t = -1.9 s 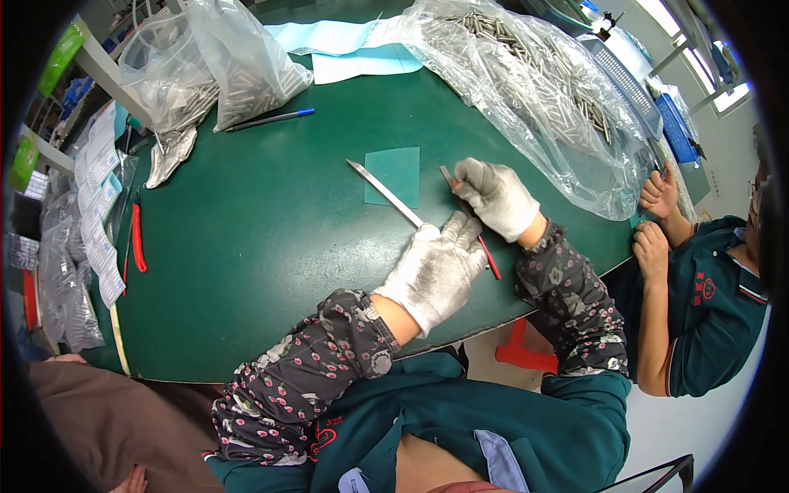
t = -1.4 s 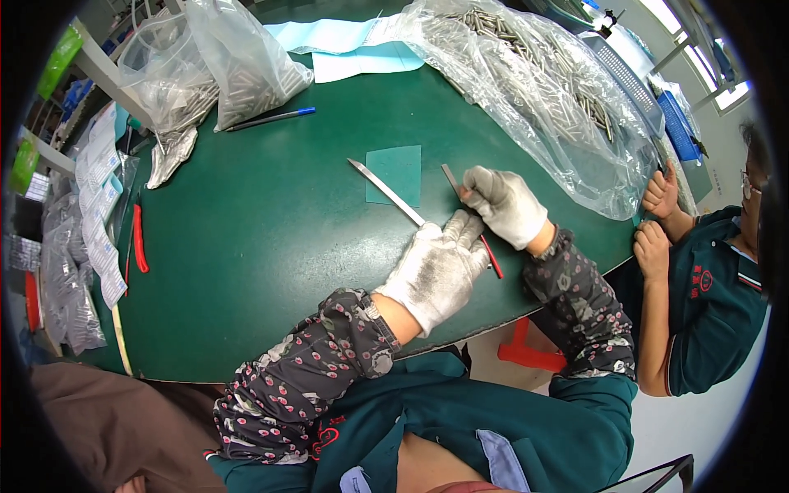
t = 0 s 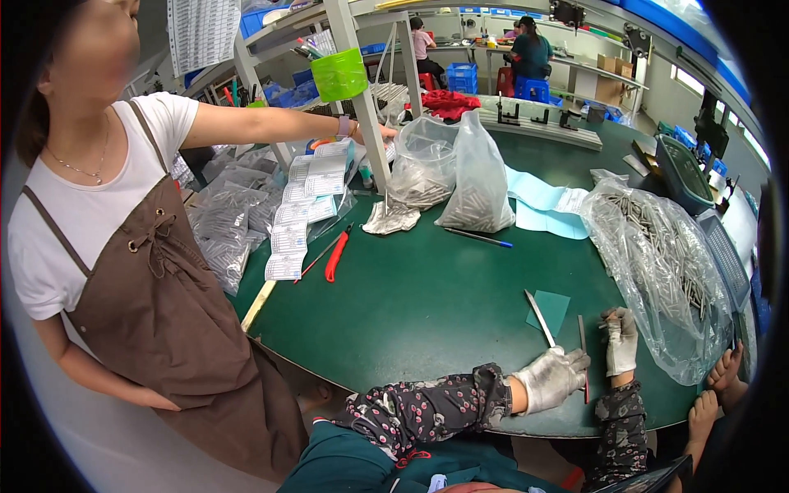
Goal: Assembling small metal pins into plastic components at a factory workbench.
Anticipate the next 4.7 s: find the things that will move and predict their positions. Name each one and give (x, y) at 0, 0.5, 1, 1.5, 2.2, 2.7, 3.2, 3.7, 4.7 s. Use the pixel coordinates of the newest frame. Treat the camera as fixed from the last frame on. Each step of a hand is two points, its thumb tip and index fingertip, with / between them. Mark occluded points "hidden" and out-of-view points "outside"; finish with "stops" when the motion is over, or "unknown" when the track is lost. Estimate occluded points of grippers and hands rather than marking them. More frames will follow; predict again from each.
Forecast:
left hand: (565, 395)/(574, 377) (572, 388)/(582, 378) (568, 393)/(586, 380) (573, 394)/(589, 381) (589, 354)/(594, 343) (573, 350)/(575, 341) (561, 381)/(568, 376) (563, 386)/(568, 382) (560, 388)/(565, 384)
right hand: (614, 316)/(612, 321) (636, 310)/(628, 316) (641, 307)/(633, 315) (522, 456)/(532, 443) (630, 326)/(627, 318) (606, 324)/(603, 320) (602, 338)/(603, 335) (589, 338)/(592, 336) (586, 338)/(589, 335)

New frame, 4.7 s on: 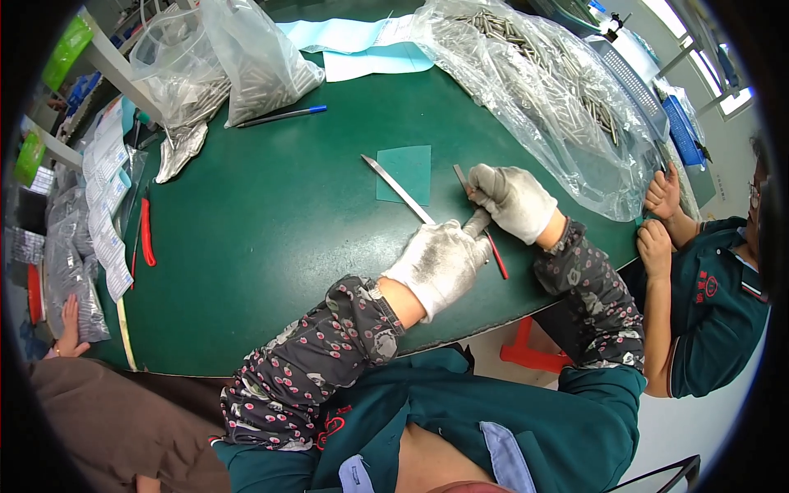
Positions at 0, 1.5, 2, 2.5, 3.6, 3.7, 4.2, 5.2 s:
red-handled flat file: (482, 223) (484, 223) (490, 241) (490, 241) (481, 235) stops
small metal pins: hidden hidden (509, 190) (460, 191) hidden hidden hidden hidden
left hand: (465, 263)/(469, 255) (463, 260)/(471, 251) (481, 237)/(501, 220) (464, 194)/(459, 178) (481, 293)/(485, 260) stops
right hand: (473, 192)/(476, 187) (470, 193)/(476, 188) (519, 172)/(513, 171) (488, 214)/(478, 192) (479, 205)/(482, 200) (476, 204)/(482, 198) (479, 200)/(487, 198) (480, 199)/(487, 195)

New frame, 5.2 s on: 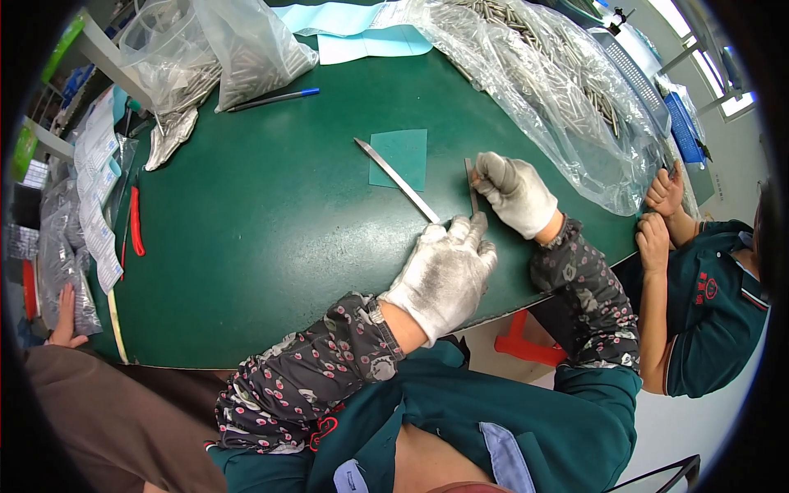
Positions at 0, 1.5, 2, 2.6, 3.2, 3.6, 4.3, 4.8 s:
small metal pins: hidden (265, 158) (281, 167) (307, 175) (307, 185) (307, 192) (284, 180) (297, 180)
left hand: (477, 281)/(481, 251) (271, 160)/(272, 150) (287, 172)/(286, 158) (318, 185)/(318, 177) (311, 191)/(311, 173) (313, 205)/(286, 143) (276, 178)/(284, 162) (301, 195)/(296, 166)
right hand: (478, 185)/(485, 181) (328, 176)/(324, 152) (329, 184)/(317, 147) (322, 163)/(322, 130) (316, 178)/(309, 164) (313, 196)/(309, 185) (301, 214)/(293, 198) (304, 190)/(305, 172)

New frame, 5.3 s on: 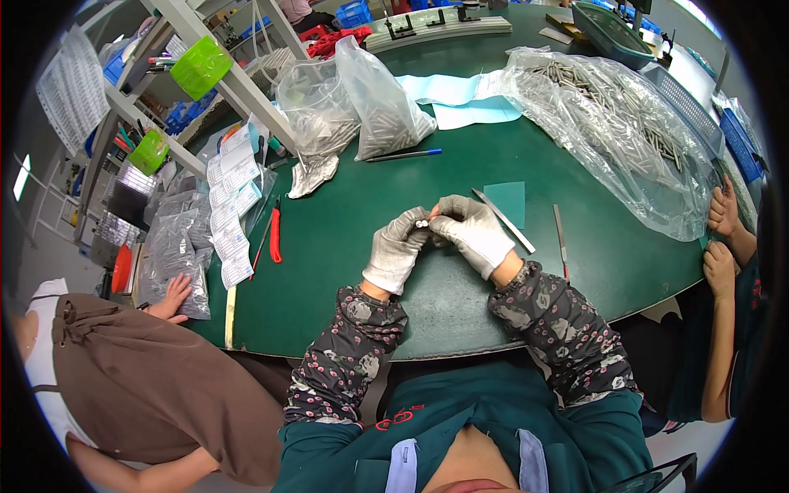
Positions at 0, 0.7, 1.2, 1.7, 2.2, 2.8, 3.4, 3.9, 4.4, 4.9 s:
flat steel scraper blade: (504, 219) (504, 219) (504, 219) (504, 219) (554, 191) (546, 205) (551, 211) stops
small metal pins: (423, 223) (424, 221) (427, 224) (441, 219) (481, 205) (485, 215) stops
left hand: (429, 232)/(424, 214) (427, 231)/(421, 211) (432, 230)/(427, 213) (440, 229)/(443, 211) (477, 213)/(482, 198) (481, 218)/(488, 206) stops
right hand: (434, 222)/(432, 220) (435, 223)/(432, 219) (438, 222)/(436, 219) (538, 239)/(545, 218) (553, 197)/(535, 193) (530, 200)/(522, 203) (534, 204)/(526, 208) stops

